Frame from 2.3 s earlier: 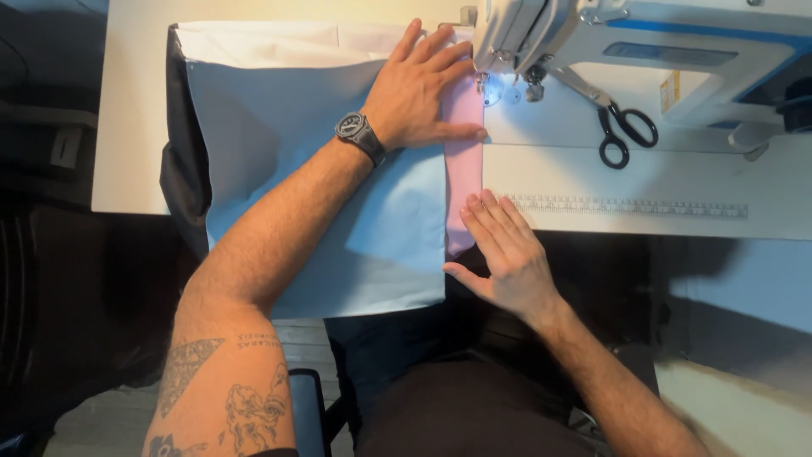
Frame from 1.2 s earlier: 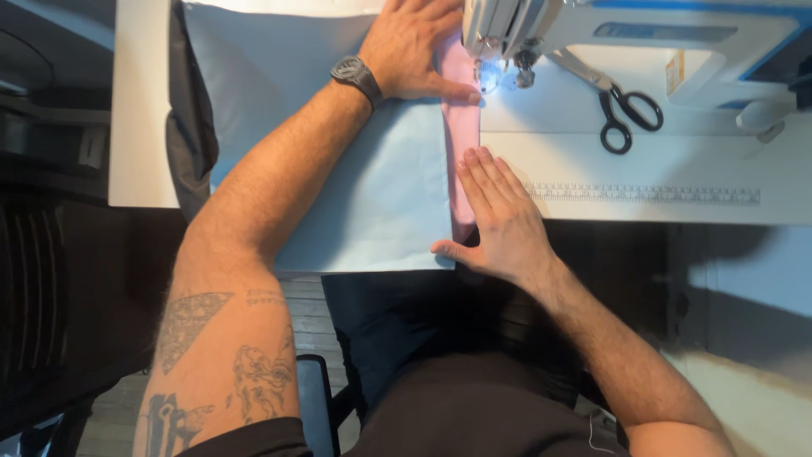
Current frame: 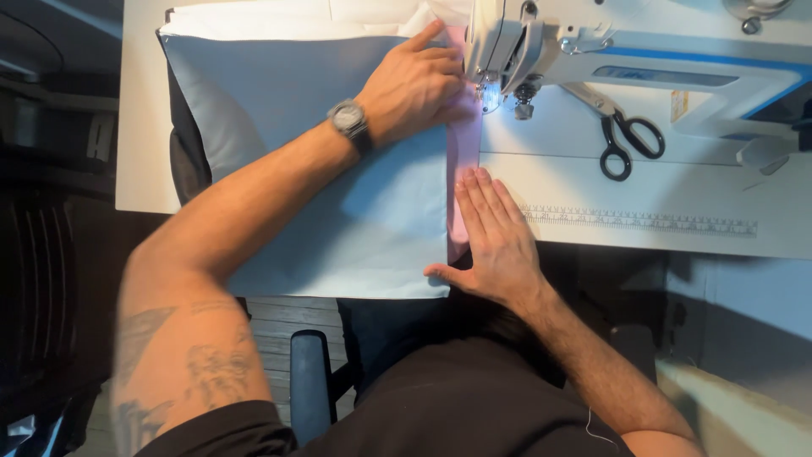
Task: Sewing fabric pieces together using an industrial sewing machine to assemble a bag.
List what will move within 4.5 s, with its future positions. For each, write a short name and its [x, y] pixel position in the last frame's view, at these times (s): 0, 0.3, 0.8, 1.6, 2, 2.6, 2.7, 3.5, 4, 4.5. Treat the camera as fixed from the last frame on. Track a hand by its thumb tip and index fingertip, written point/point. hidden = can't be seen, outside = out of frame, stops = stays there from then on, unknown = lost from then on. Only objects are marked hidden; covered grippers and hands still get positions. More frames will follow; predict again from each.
light blue, pink and white fabric bag: [324, 155] [322, 167] [332, 187] [336, 170] [339, 182] [360, 199] [334, 177] [328, 157] [327, 150] [322, 154]
left hand: [468, 113]/[452, 94] [418, 304]/[434, 235] [320, 283]/[331, 264] [450, 296]/[452, 237] [430, 262]/[417, 232] [378, 202]/[378, 168] [411, 273]/[422, 223] [469, 248]/[496, 214] [464, 255]/[473, 240] [455, 254]/[501, 170]
right hand: [425, 271]/[464, 183] [484, 242]/[482, 202] [462, 269]/[463, 253] [469, 267]/[461, 265] [481, 278]/[473, 255] [459, 288]/[454, 261] [458, 289]/[455, 261] [460, 282]/[467, 275] [466, 274]/[469, 273] [471, 278]/[466, 283]

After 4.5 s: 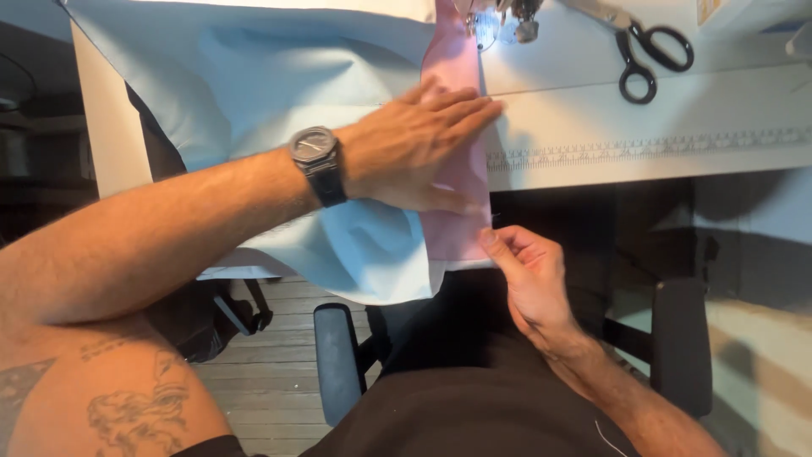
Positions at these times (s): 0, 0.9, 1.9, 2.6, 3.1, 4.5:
light blue, pink and white fabric bag: [298, 127] [283, 131] [288, 145] [292, 141] [309, 165] [305, 152]
left hand: [461, 216]/[499, 113] [366, 256]/[379, 250] [324, 241]/[313, 216] [484, 172]/[456, 118] [437, 172]/[466, 55] [460, 130]/[451, 7]
right hand: [483, 240]/[477, 247] [435, 214]/[437, 229] [471, 232]/[474, 248] [475, 232]/[474, 244] [473, 233]/[471, 248] [470, 239]/[472, 256]

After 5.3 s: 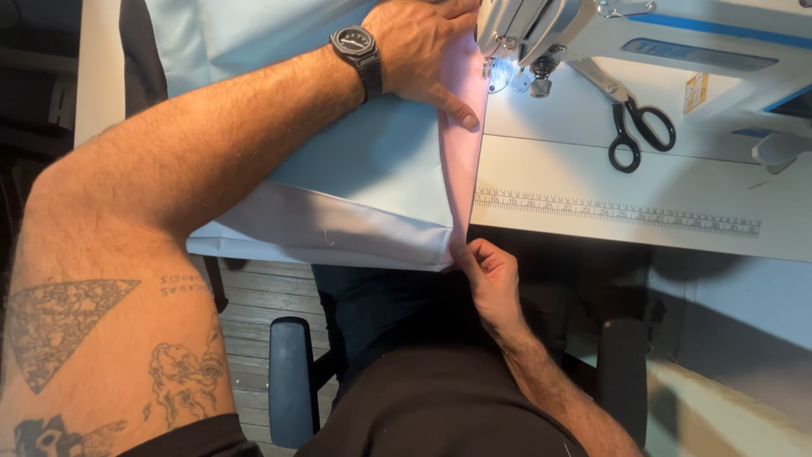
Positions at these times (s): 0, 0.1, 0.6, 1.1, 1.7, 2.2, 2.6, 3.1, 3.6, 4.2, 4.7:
light blue, pink and white fabric bag: [317, 140] [317, 137] [323, 120] [334, 140] [317, 118] [306, 111] [322, 131] [321, 128] [303, 96] [313, 127] [305, 107]
right hand: [457, 248]/[452, 265] [457, 246]/[450, 263] [459, 232]/[445, 244] [461, 227]/[443, 237] [450, 255]/[453, 232] [464, 247]/[457, 221] [464, 247]/[457, 220] [482, 232]/[457, 228] [465, 227]/[453, 236] stops

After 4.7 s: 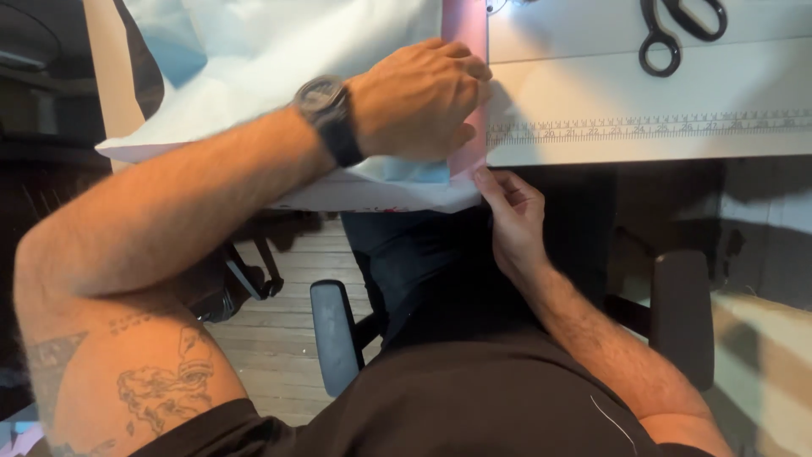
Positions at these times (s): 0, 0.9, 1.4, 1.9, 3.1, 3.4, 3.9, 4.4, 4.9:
light blue, pink and white fabric bag: [298, 70] [301, 92] [295, 84] [289, 60] [280, 48] [283, 52] [289, 44] [288, 60] [290, 56]
left hand: [465, 137]/[457, 117] [462, 145]/[459, 146] [441, 135]/[466, 114] [447, 136]/[465, 114] [459, 64]/[444, 71] [464, 114]/[461, 84] [439, 148]/[415, 112] [457, 168]/[440, 105] [466, 173]/[448, 84]
right hand: [482, 176]/[473, 179] [494, 183]/[475, 171] [495, 187]/[475, 176] [502, 201]/[476, 171] [495, 191]/[476, 124] [494, 180]/[477, 111] [495, 174]/[474, 103] stops

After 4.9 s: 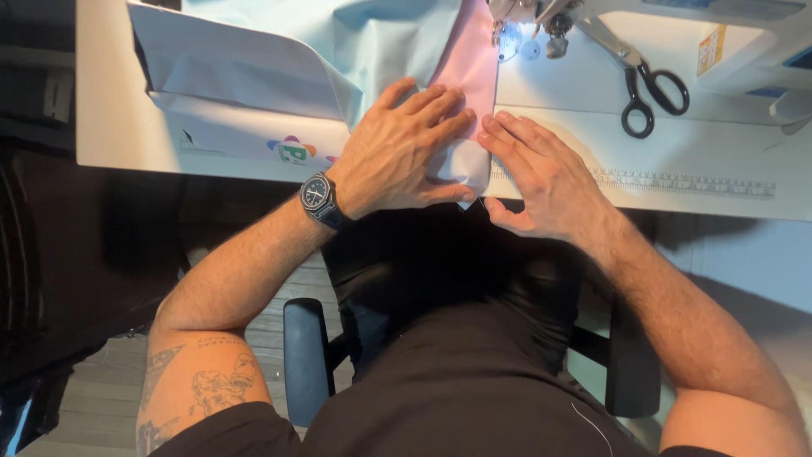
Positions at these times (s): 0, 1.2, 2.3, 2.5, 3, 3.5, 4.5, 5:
light blue, pink and white fabric bag: [317, 63] [320, 38] outside outside outside stops
left hand: [472, 198]/[463, 114] [476, 147]/[463, 70] [476, 126]/[477, 40] [475, 125]/[477, 52] [477, 126]/[476, 59] [475, 123]/[477, 56] [472, 104]/[475, 35] [471, 108]/[477, 36]
right hand: [494, 200]/[483, 136] [487, 169]/[491, 88] [511, 135]/[496, 76] [512, 132]/[498, 72] [509, 135]/[499, 73] [509, 135]/[499, 72] [727, 144]/[773, 114] [708, 166]/[732, 140]

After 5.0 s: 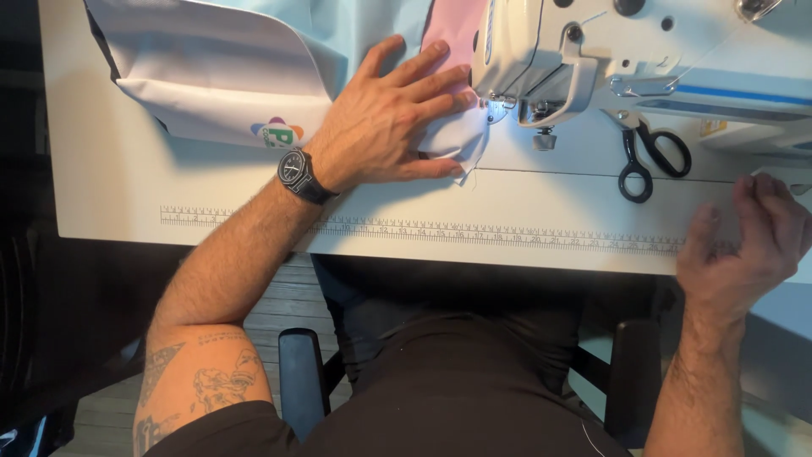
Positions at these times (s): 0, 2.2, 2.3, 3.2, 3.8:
light blue, pink and white fabric bag: [292, 53] [334, 36] [344, 47] [292, 112] [282, 162]
left hand: [460, 171]/[465, 95] outside outside [281, 249]/[255, 230] [214, 314]/[150, 293]
right hand: [711, 221]/[738, 194] [493, 169]/[479, 169] [494, 169]/[477, 171] [483, 202]/[473, 176] [456, 237]/[445, 237]

